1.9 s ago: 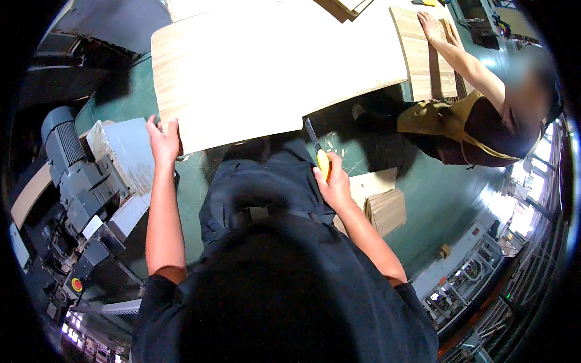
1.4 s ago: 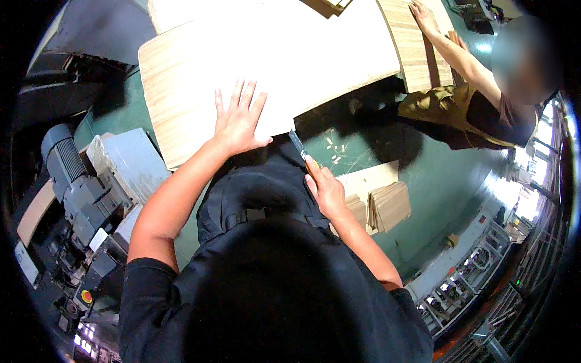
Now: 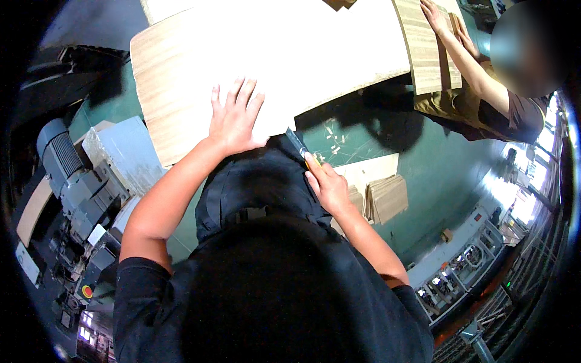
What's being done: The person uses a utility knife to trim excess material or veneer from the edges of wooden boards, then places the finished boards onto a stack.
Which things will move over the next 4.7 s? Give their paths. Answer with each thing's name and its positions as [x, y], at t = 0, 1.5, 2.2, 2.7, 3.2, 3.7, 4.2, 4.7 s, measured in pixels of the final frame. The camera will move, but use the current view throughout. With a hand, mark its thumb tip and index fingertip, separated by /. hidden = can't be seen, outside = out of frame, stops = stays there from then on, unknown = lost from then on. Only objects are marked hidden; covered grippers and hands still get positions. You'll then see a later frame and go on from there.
light wood veneered board: [211, 80] [212, 79] [211, 80] [210, 76] [207, 90] stops
yellow-handled utility knife: [307, 156] [306, 128] [297, 133] [306, 133] [290, 119] [291, 125] [289, 62] [289, 102]
left hand: [261, 141]/[260, 95] [261, 139]/[261, 93] [252, 143]/[258, 102] [255, 136]/[270, 118] [246, 162]/[257, 152] [245, 159]/[256, 150] [240, 160]/[255, 152] [232, 171]/[242, 145]
right hand: [308, 175]/[306, 154] [309, 149]/[306, 126] [300, 154]/[297, 131] [308, 155]/[307, 133] [296, 141]/[292, 117] [294, 145]/[292, 122] [291, 84]/[292, 60] [292, 125]/[294, 101]

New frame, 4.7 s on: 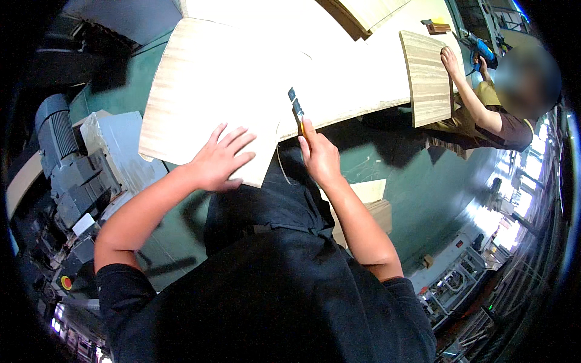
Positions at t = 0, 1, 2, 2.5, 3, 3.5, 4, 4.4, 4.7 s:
light wood veneered board: [222, 95] [225, 95] [222, 99] [220, 96] [220, 97] [221, 96] [222, 89] [225, 70] [223, 66]
yellow-handled utility knife: [300, 118] [305, 111] [310, 110] [314, 128] [308, 130] [318, 95] [321, 97] [314, 129] [312, 128]
left hand: [239, 178]/[251, 153] [281, 141]/[273, 99] [271, 148]/[270, 108] [268, 153]/[271, 115] [269, 152]/[271, 116] [269, 152]/[272, 116] [260, 153]/[272, 121] [223, 140]/[250, 120] [260, 133]/[268, 105]
right hand: [300, 140]/[305, 118] [308, 134]/[311, 110] [315, 131]/[316, 110] [317, 149]/[316, 127] [313, 150]/[311, 128] [323, 114]/[320, 94] [324, 118]/[321, 96] [317, 147]/[315, 127] [316, 148]/[313, 128]

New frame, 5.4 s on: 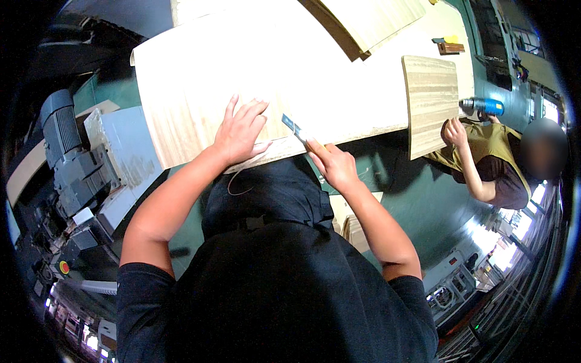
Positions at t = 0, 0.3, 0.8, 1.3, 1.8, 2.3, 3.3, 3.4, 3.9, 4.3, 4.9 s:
light wood veneered board: [215, 86] [215, 86] [212, 85] [212, 86] [210, 106] [208, 110] [209, 110] [209, 110] [210, 109] [202, 112] [195, 124]
yellow-handled utility knife: [305, 139] [304, 126] [290, 72] [291, 70] [290, 115] [290, 113] [300, 77] [299, 74] [290, 62] [298, 82] [295, 126]
left hand: [267, 142]/[261, 122] [265, 143]/[260, 125] [265, 144]/[262, 127] [285, 141]/[292, 113] [263, 177]/[278, 154] [259, 187]/[275, 165] [262, 186]/[276, 164] [262, 186]/[276, 164] [278, 142]/[270, 104] [269, 124]/[266, 86] [251, 172]/[268, 140]
right hand: [311, 155]/[306, 137] [313, 145]/[307, 126] [302, 90]/[292, 70] [301, 89]/[294, 68] [297, 135]/[292, 113] [297, 134]/[292, 113] [307, 94]/[302, 75] [307, 90]/[301, 72] [297, 80]/[293, 61] [306, 101]/[301, 82] [304, 146]/[298, 125]

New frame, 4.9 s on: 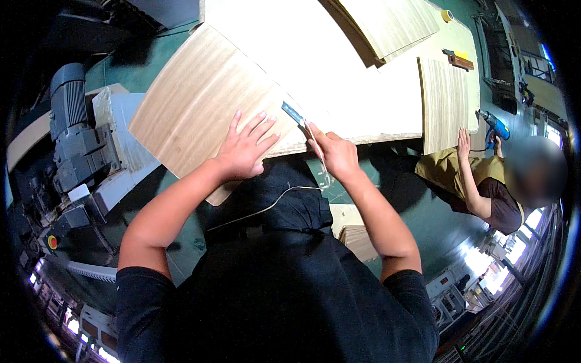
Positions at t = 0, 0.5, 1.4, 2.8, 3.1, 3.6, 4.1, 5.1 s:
light wood veneered board: [207, 111] [213, 103] [214, 101] [251, 87] stops
yellow-handled utility knife: [305, 124] [311, 144] [311, 132] [310, 159] [309, 161] [322, 135] [292, 192] [297, 169]
left hand: [257, 166]/[278, 135] [254, 164]/[278, 138] [262, 160]/[280, 134] [272, 177]/[295, 164] [272, 177]/[292, 164] [271, 178]/[294, 162] [261, 171]/[278, 135] [262, 169]/[276, 134]
right hand: [313, 145]/[308, 124] [316, 162]/[311, 141] [313, 153]/[314, 133] [306, 178]/[313, 158] [305, 178]/[309, 159] [320, 153]/[325, 134] [290, 207]/[290, 189] [297, 186]/[297, 167]

